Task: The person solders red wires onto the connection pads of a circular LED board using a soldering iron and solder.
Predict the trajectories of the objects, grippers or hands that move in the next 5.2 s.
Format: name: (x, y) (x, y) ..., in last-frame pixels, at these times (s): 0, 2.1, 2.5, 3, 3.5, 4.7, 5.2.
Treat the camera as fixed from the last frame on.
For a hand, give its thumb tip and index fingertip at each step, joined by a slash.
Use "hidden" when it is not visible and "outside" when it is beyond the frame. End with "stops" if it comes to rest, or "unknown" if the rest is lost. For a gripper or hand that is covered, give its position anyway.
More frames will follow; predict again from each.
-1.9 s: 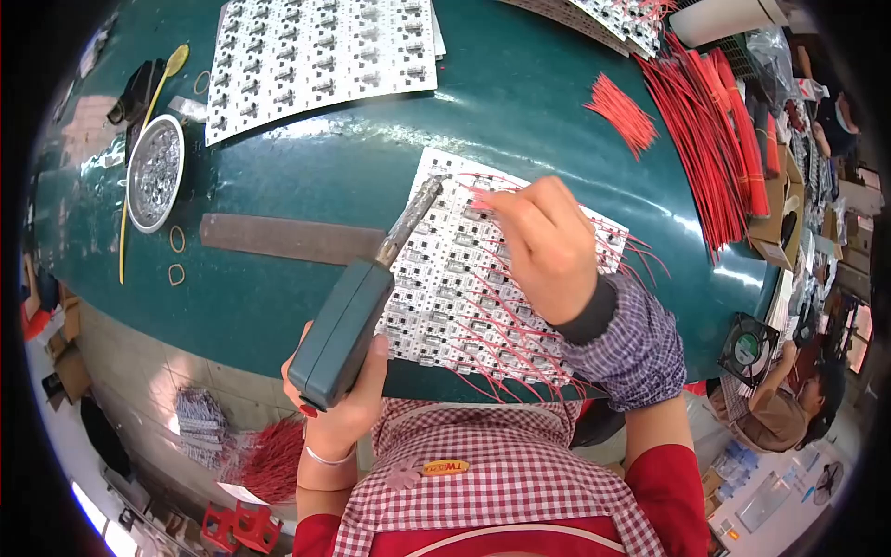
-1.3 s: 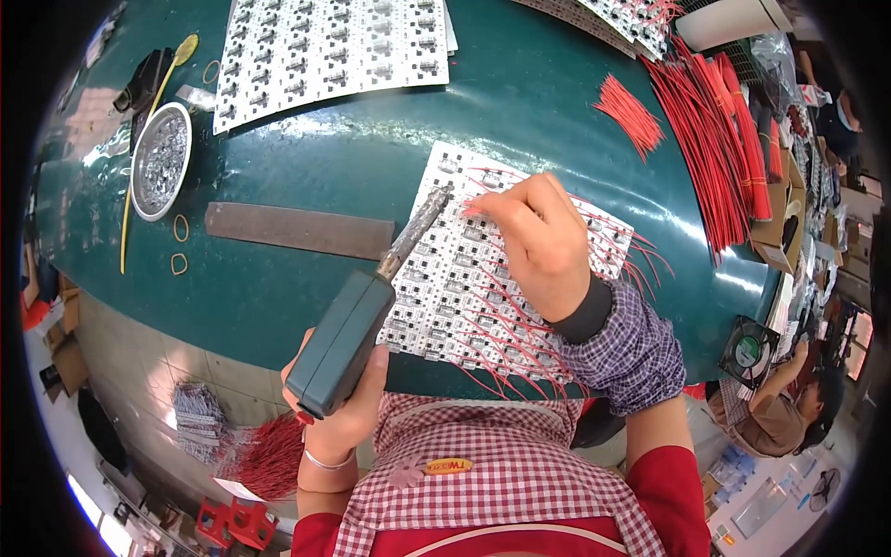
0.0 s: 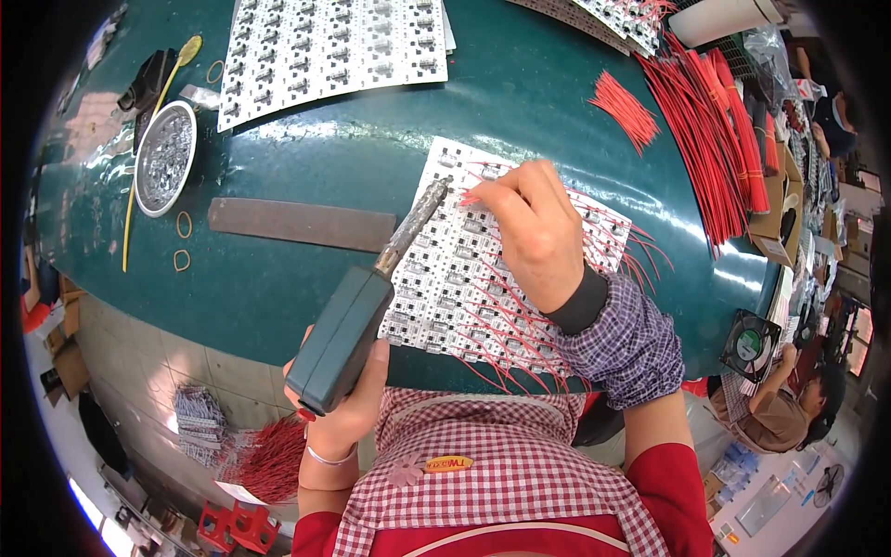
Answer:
small bunch of short red wires: (469, 199) (459, 214) (460, 214) stops
right hand: (501, 206)/(482, 191) (486, 232)/(476, 205) (489, 223)/(475, 205) stops

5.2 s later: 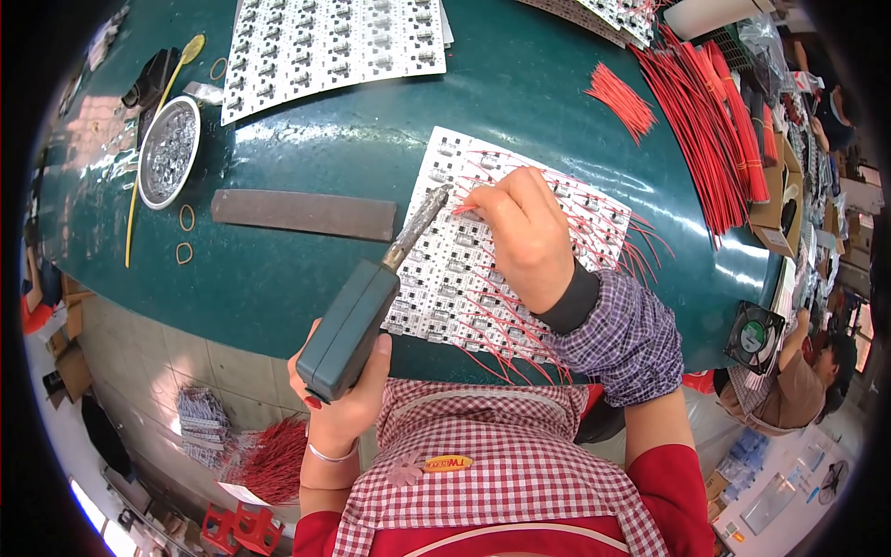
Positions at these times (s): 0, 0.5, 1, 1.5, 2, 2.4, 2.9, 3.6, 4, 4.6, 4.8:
dark green soldering gun: (363, 298) (368, 305) (367, 305) (350, 315) (362, 314) (368, 311) (357, 314) (345, 322) (351, 330) (356, 328) (362, 327)
small bunch of short red wires: (464, 209) (465, 213) (463, 210) (471, 215) (452, 227) (453, 225) (454, 231) (456, 238) stops
left hand: (380, 334)/(366, 319) (379, 343)/(368, 329) (379, 345)/(370, 332) (375, 352)/(355, 335) (375, 350)/(359, 333) (377, 350)/(367, 337) (377, 356)/(364, 342) (370, 366)/(344, 331) (373, 372)/(349, 338) (376, 365)/(361, 350) (377, 365)/(365, 350)
right hand: (487, 210)/(477, 197) (479, 214)/(478, 205) (488, 215)/(477, 202) (497, 224)/(483, 206) (483, 236)/(466, 218) (485, 240)/(465, 215) unknown

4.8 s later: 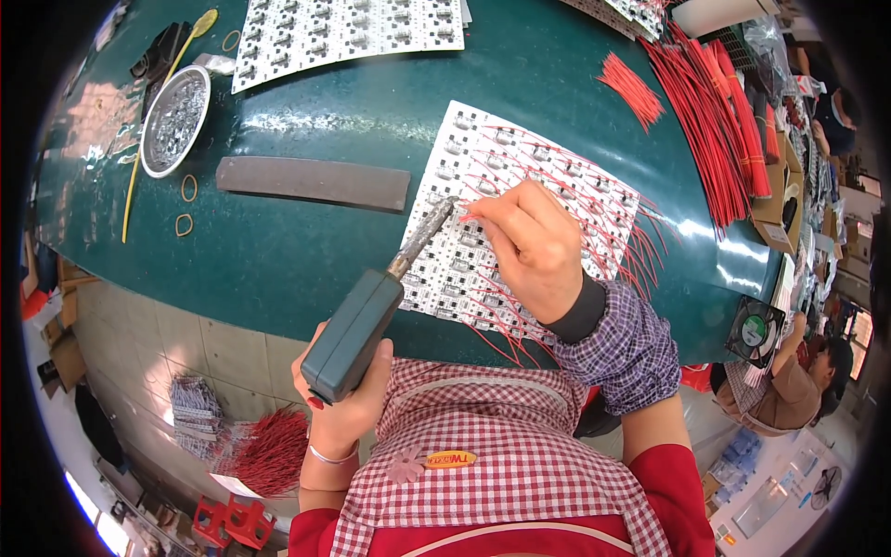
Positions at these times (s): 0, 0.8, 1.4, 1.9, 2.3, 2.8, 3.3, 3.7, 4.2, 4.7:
dark green soldering gun: (368, 305) (351, 313) (360, 316) (368, 312) (350, 319) (347, 320) (354, 326) (361, 325) (361, 322) (340, 334)
small bunch of short red wires: (469, 216) (465, 216) (460, 228) (459, 229) (456, 227) (458, 235) stops
left hand: (382, 345)/(370, 329) (373, 352)/(359, 336) (378, 353)/(363, 335) (378, 352)/(370, 337) (373, 358)/(359, 341) (367, 360)/(349, 329) (374, 362)/(359, 347) (375, 362)/(362, 345) (373, 360)/(364, 346) (363, 370)/(351, 351)
right hand: (485, 219)/(481, 209) (487, 219)/(478, 206) (490, 231)/(477, 217) (490, 238)/(475, 216) (487, 240)/(475, 214) (484, 244)/(472, 233) stops

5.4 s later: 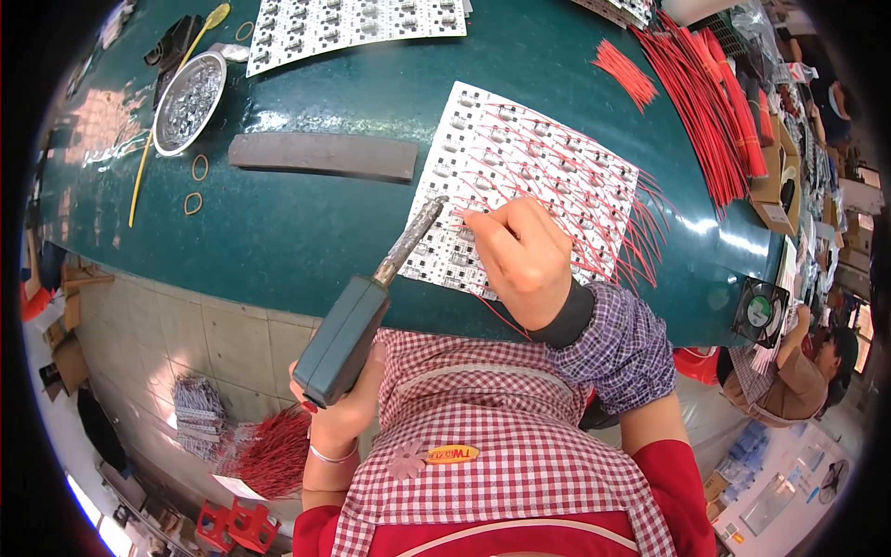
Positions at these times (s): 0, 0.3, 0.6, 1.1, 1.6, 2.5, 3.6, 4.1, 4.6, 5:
dark green soldering gun: (356, 309) (366, 305) (368, 306) (347, 315) (347, 320) (357, 325) (366, 331) (338, 341) (342, 338) (356, 343)
small bunch of short red wires: (461, 217) (460, 213) (459, 211) (460, 213) (459, 226) hidden (452, 236) (451, 237) (453, 241) (457, 242)
left hand: (376, 348)/(360, 326) (376, 341)/(369, 326) (375, 340)/(369, 323) (365, 348)/(353, 324) (367, 354)/(347, 325) (372, 358)/(362, 341) (375, 362)/(369, 351) (364, 372)/(347, 346) (365, 373)/(347, 347) (372, 373)/(363, 361)

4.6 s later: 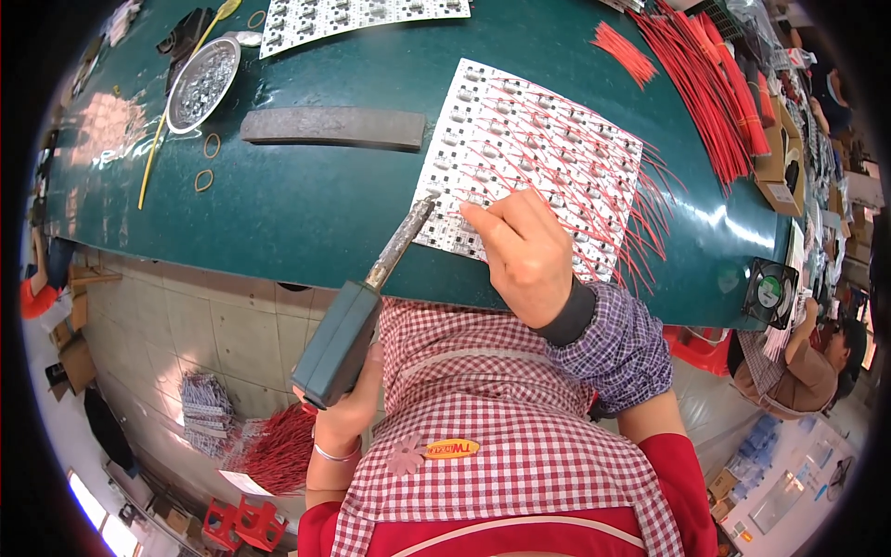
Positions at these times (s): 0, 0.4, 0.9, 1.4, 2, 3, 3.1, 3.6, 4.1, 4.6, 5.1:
dark green soldering gun: (349, 313) (363, 319) (361, 321) (121, 484) (351, 320) (107, 221) (137, 222) (179, 273) (204, 302) (336, 333) (360, 325)
short red wire: hidden hidden hidden hidden hidden hidden hidden hidden (620, 42) (461, 229) (460, 229)
left hand: (372, 350)/(354, 323) (379, 350)/(371, 338) (373, 356)/(365, 340) unknown
right hand: (490, 235)/(469, 206) (487, 228)/(476, 215) (486, 228)/(473, 213) (484, 230)/(476, 216) (481, 235)/(469, 218) (490, 232)/(490, 221) (535, 206)/(549, 210) (602, 53)/(606, 49) (625, 54)/(622, 41) (481, 245)/(468, 230) (479, 250)/(468, 232)

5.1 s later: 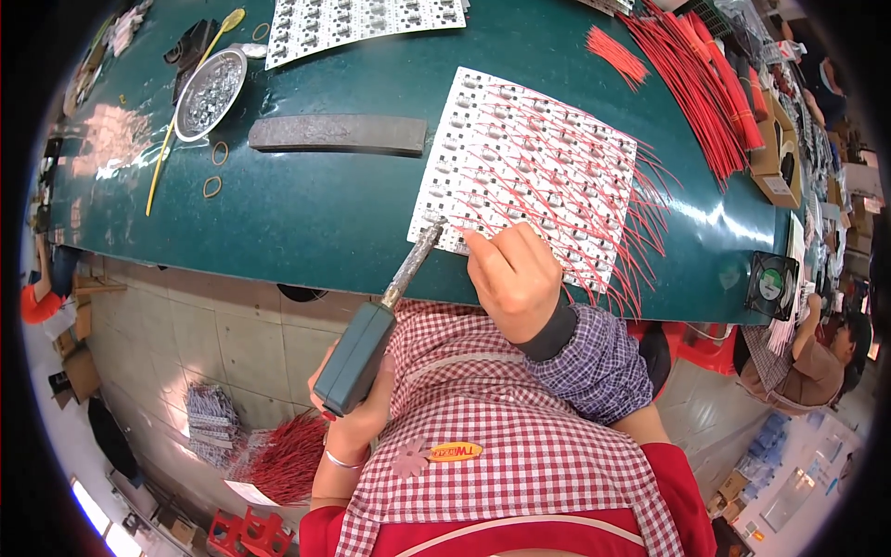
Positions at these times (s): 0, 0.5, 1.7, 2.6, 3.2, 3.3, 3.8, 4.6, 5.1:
dark green soldering gun: (366, 329) (371, 324) (352, 341) (375, 342) (339, 349) (336, 343) (339, 339) (359, 353) (380, 345)
short red wire: (462, 231) (464, 231) (514, 264) (462, 239) hidden hidden hidden hidden hidden
short red wire: hidden hidden hidden hidden hidden hidden (600, 47) (451, 253) (454, 252)
left hand: (384, 361)/(372, 344) (384, 357)/(376, 345) (377, 370)/(360, 352) (387, 373)/(381, 365) (369, 371)/(351, 344) (364, 366)/(344, 340) (367, 363)/(347, 336) (383, 378)/(368, 359) (391, 377)/(384, 364)
right hand: (481, 251)/(470, 233) (480, 252)/(467, 232) (527, 277)/(527, 268) (480, 248)/(474, 240) (532, 219)/(529, 211) (582, 147)/(583, 139) (598, 54)/(605, 51) (463, 268)/(465, 264) (466, 265)/(463, 262)

